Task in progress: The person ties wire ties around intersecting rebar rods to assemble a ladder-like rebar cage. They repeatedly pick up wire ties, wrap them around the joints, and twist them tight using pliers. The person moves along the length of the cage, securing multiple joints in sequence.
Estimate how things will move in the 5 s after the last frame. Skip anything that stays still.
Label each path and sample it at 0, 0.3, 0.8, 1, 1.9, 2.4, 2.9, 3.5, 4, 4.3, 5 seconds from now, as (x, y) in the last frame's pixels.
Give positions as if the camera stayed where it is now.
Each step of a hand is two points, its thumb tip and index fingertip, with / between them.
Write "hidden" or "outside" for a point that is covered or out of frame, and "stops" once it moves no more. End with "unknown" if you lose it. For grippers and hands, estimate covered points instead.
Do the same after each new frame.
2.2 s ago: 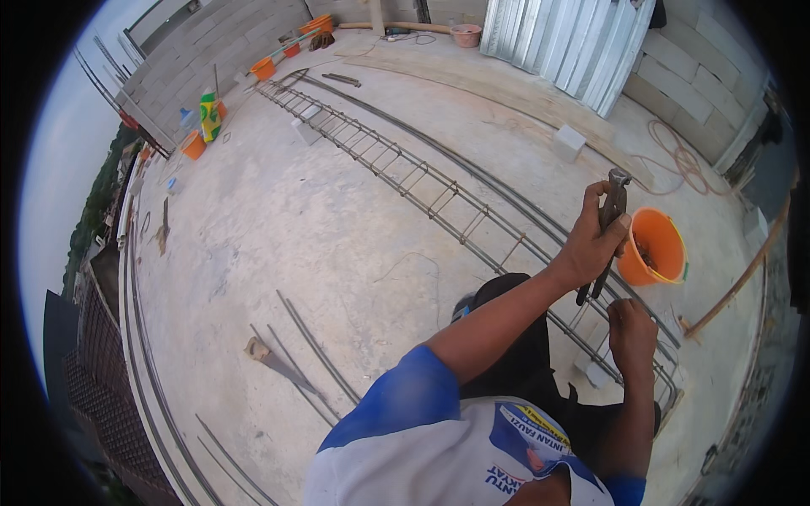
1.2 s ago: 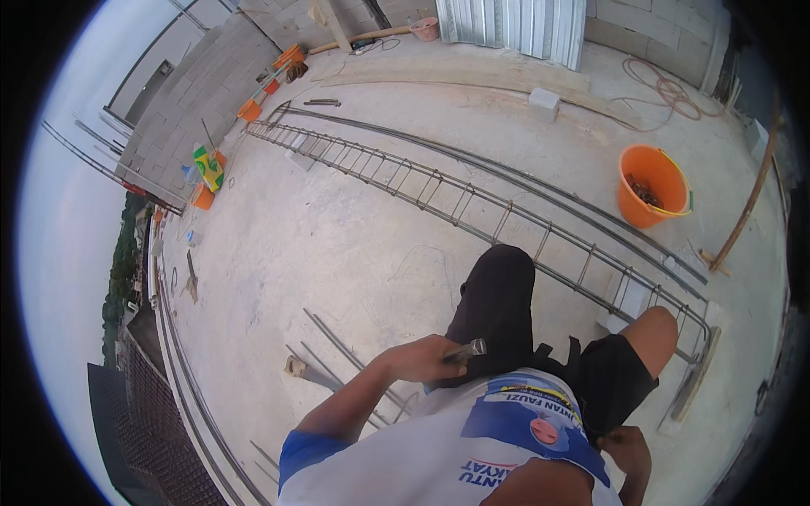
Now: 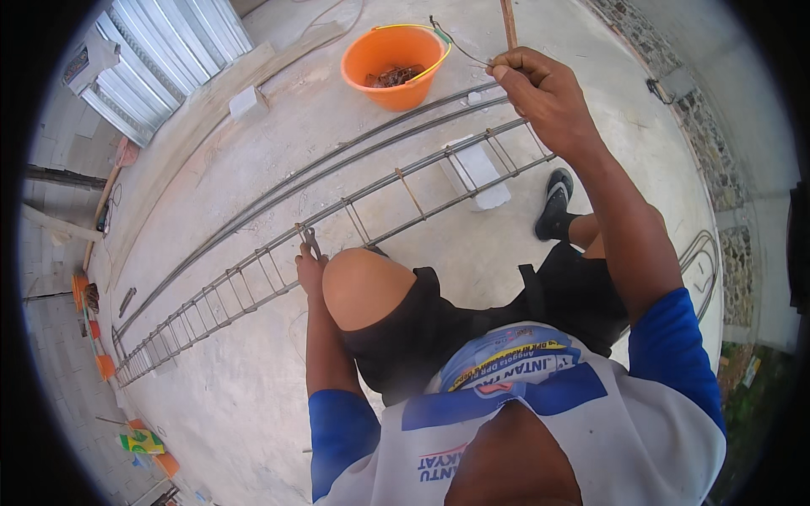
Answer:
thin tie wire: (471, 57) (478, 164) (498, 169) (504, 171) (487, 174) (471, 166) (509, 183) (526, 187) (510, 177) (511, 176) (508, 183)
left hand: (320, 259)/(303, 246) (309, 256)/(293, 248) (386, 146)/(373, 144) (412, 171)/(400, 169) (488, 157)/(482, 167) (458, 140)/(459, 154) (507, 170)/(497, 175) (502, 170)/(497, 164) (513, 160)/(508, 160) (511, 161)/(510, 161) (503, 189)/(500, 181)
right hand: (497, 73)/(487, 73) (484, 163)/(482, 168) (503, 167)/(509, 170) (506, 171)/(510, 178) (490, 176)/(491, 184) (487, 172)/(474, 172) (519, 192)/(511, 189) (526, 203)/(520, 199) (511, 182)/(507, 182) stops

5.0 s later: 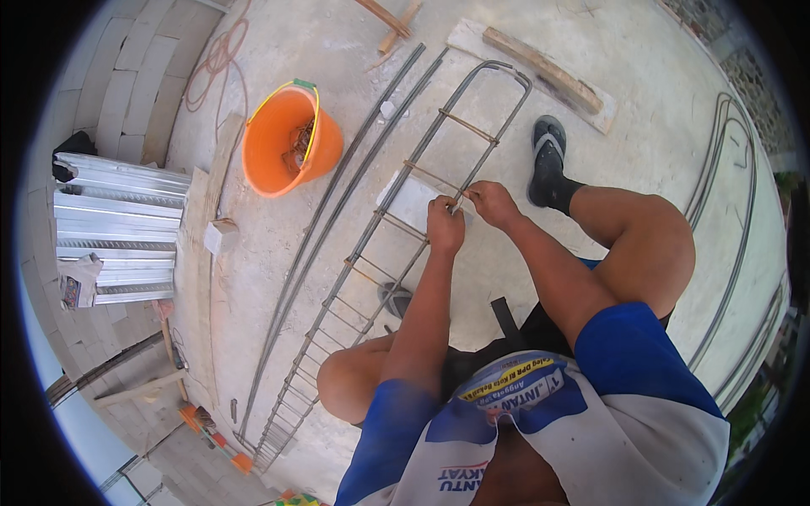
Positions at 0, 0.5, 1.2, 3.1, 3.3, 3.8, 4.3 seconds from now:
metal pincer pliers with black and orange handles: hidden hidden hidden hidden (338, 423) (412, 345) (410, 349)
thin tie wire: (462, 196) (457, 197) (461, 193) (478, 192) (476, 194) (459, 203) (440, 240)
left hand: (459, 208)/(452, 201) (456, 199)/(457, 201) (455, 189)/(458, 186) (433, 185)/(426, 189) (278, 306)/(286, 301) (432, 350)/(409, 353) (416, 347)/(415, 346)
right hand: (466, 193)/(467, 194) (466, 195)/(467, 197) (469, 194)/(471, 195) (471, 196)/(487, 201) (463, 174)/(470, 154) (466, 220)/(465, 202) (450, 258)/(448, 241)

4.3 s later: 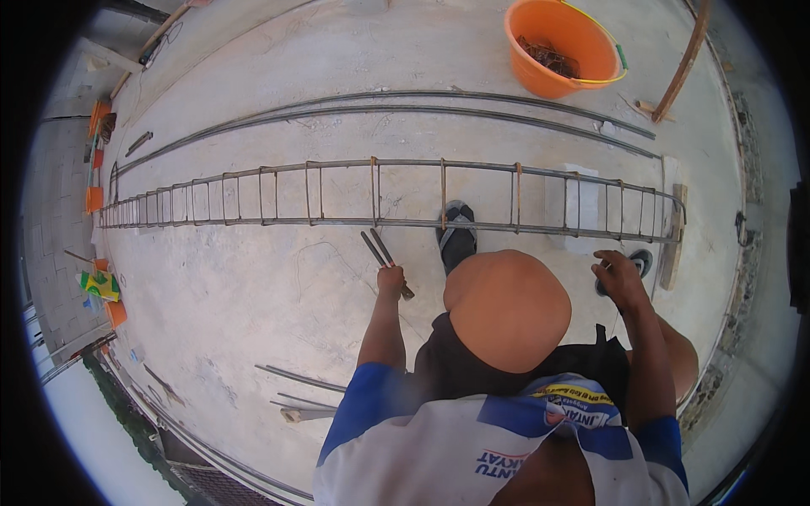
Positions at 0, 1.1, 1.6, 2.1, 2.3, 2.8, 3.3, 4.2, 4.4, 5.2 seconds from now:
metal pincer pliers with black and orange handles: (387, 263) (661, 277) (642, 272) (639, 269) (637, 271) (636, 288) (651, 275) (636, 290) (651, 270) (637, 288)
thin tie wire: (600, 250) (631, 264) (626, 257) (622, 276) (624, 281) hidden hidden hidden hidden hidden
left hand: (399, 268)/(394, 266) (620, 241)/(612, 243) (625, 264)/(625, 266) (624, 267)/(622, 272) (626, 264)/(627, 271) (628, 285)/(644, 274) (638, 279)/(643, 274) (634, 285)/(640, 280) (643, 276)/(647, 273) (637, 282)/(640, 279)
right hand: (596, 268)/(598, 256) (654, 306)/(649, 297) (651, 301)/(646, 274) (652, 296)/(646, 274) (643, 298)/(644, 297) (637, 306)/(635, 309) (650, 299)/(668, 282) (641, 310)/(645, 306) (658, 290)/(663, 283) (640, 308)/(651, 299)

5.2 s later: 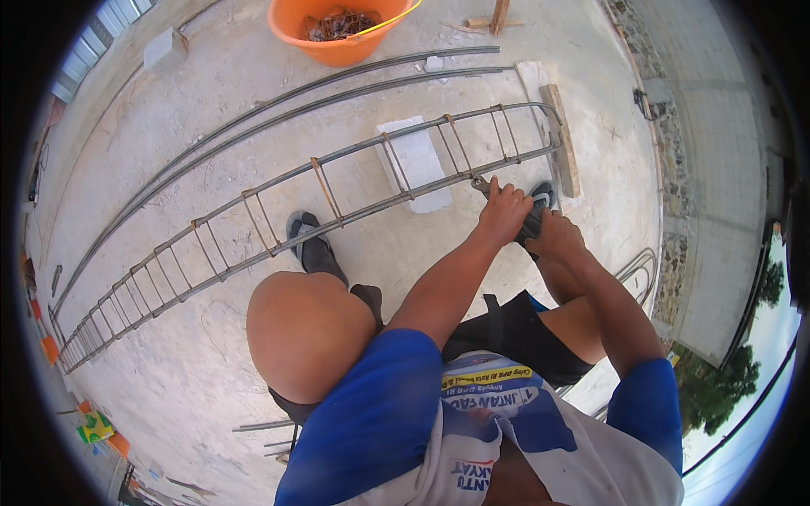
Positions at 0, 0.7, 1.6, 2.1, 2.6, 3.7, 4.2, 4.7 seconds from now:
metal pincer pliers with black and orange handles: (521, 216) (518, 218) (488, 228) (480, 228) (494, 218) (473, 224) (470, 223) (464, 225)
thin tie wire: hidden hidden (476, 181) (468, 182) (470, 177) (463, 190) stops
left hand: (520, 209)/(522, 203) (518, 212)/(521, 204) (492, 194)/(497, 201) (477, 193)/(474, 198) (472, 189)/(467, 189) (458, 194)/(464, 196) stops
right hand: (535, 235)/(545, 221) (527, 230)/(535, 218) (489, 237)/(485, 255) (493, 257)/(474, 244) (497, 243)/(493, 225) (478, 259)/(474, 237) (474, 263)/(465, 249) (452, 245)/(454, 251)

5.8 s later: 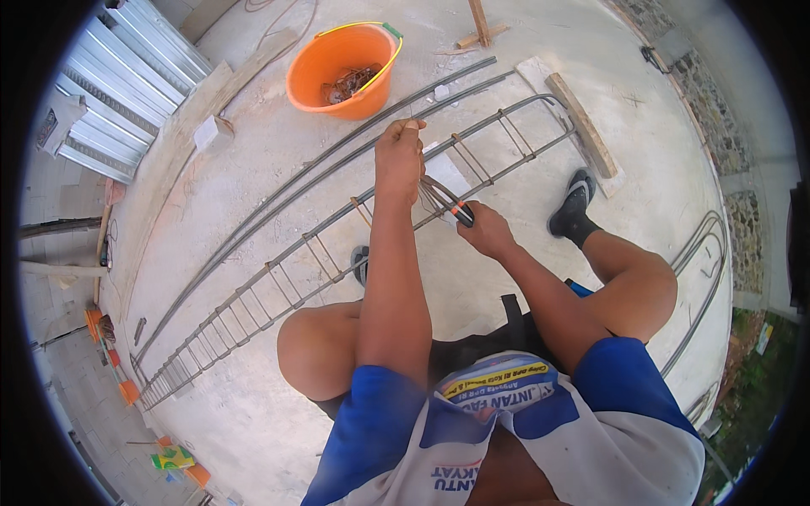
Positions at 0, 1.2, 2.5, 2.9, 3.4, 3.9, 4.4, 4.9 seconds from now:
metal pincer pliers with black and orange handles: (452, 205) (413, 224) (409, 214) stops
thin tie wire: (415, 124) (425, 201) (454, 109) (463, 148) (455, 146) (458, 142) (455, 143) (453, 148)
left hand: (415, 124)/(424, 126) (395, 163)/(409, 150) (422, 69)/(428, 77) (425, 135)/(421, 141) (445, 125)/(447, 131) (453, 126)/(454, 130) (450, 125)/(452, 127) (451, 157)/(454, 152)
right hand: (456, 225)/(466, 206) (444, 215)/(435, 233) (480, 126)/(466, 124) (492, 163)/(487, 162) (463, 147)/(463, 157) (461, 145)/(471, 157) (458, 145)/(465, 154) (459, 145)/(462, 153)

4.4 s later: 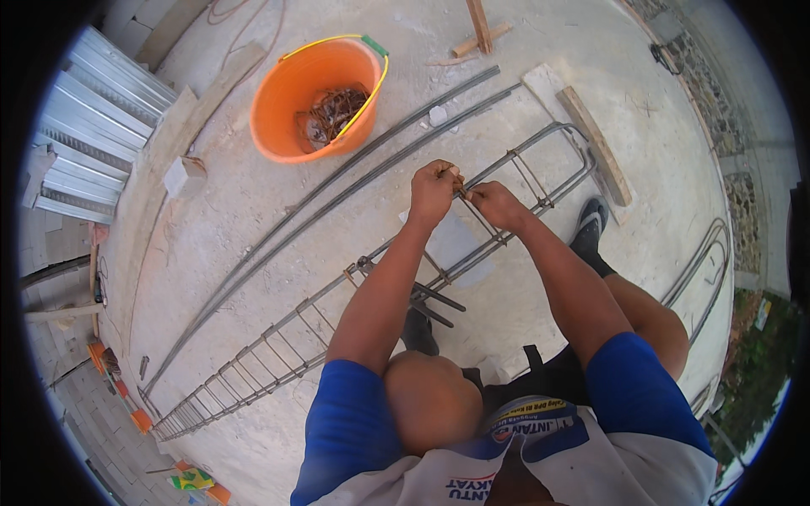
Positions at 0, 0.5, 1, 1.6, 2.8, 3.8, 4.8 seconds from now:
thin tie wire: (463, 191) (460, 196) (463, 194) (457, 194) (467, 190) (459, 182) (468, 168)
left hand: (457, 171)/(459, 172) (459, 209)/(462, 201) (463, 198)/(452, 189) (452, 203)/(447, 198) (460, 191)/(462, 189) (456, 189)/(443, 177) (397, 180)/(399, 172)
right hand: (467, 194)/(474, 202) (468, 193)/(471, 199) (467, 194)/(475, 201) (462, 197)/(472, 199) (485, 197)/(490, 198) (466, 171)/(465, 169) (421, 308)/(425, 274)

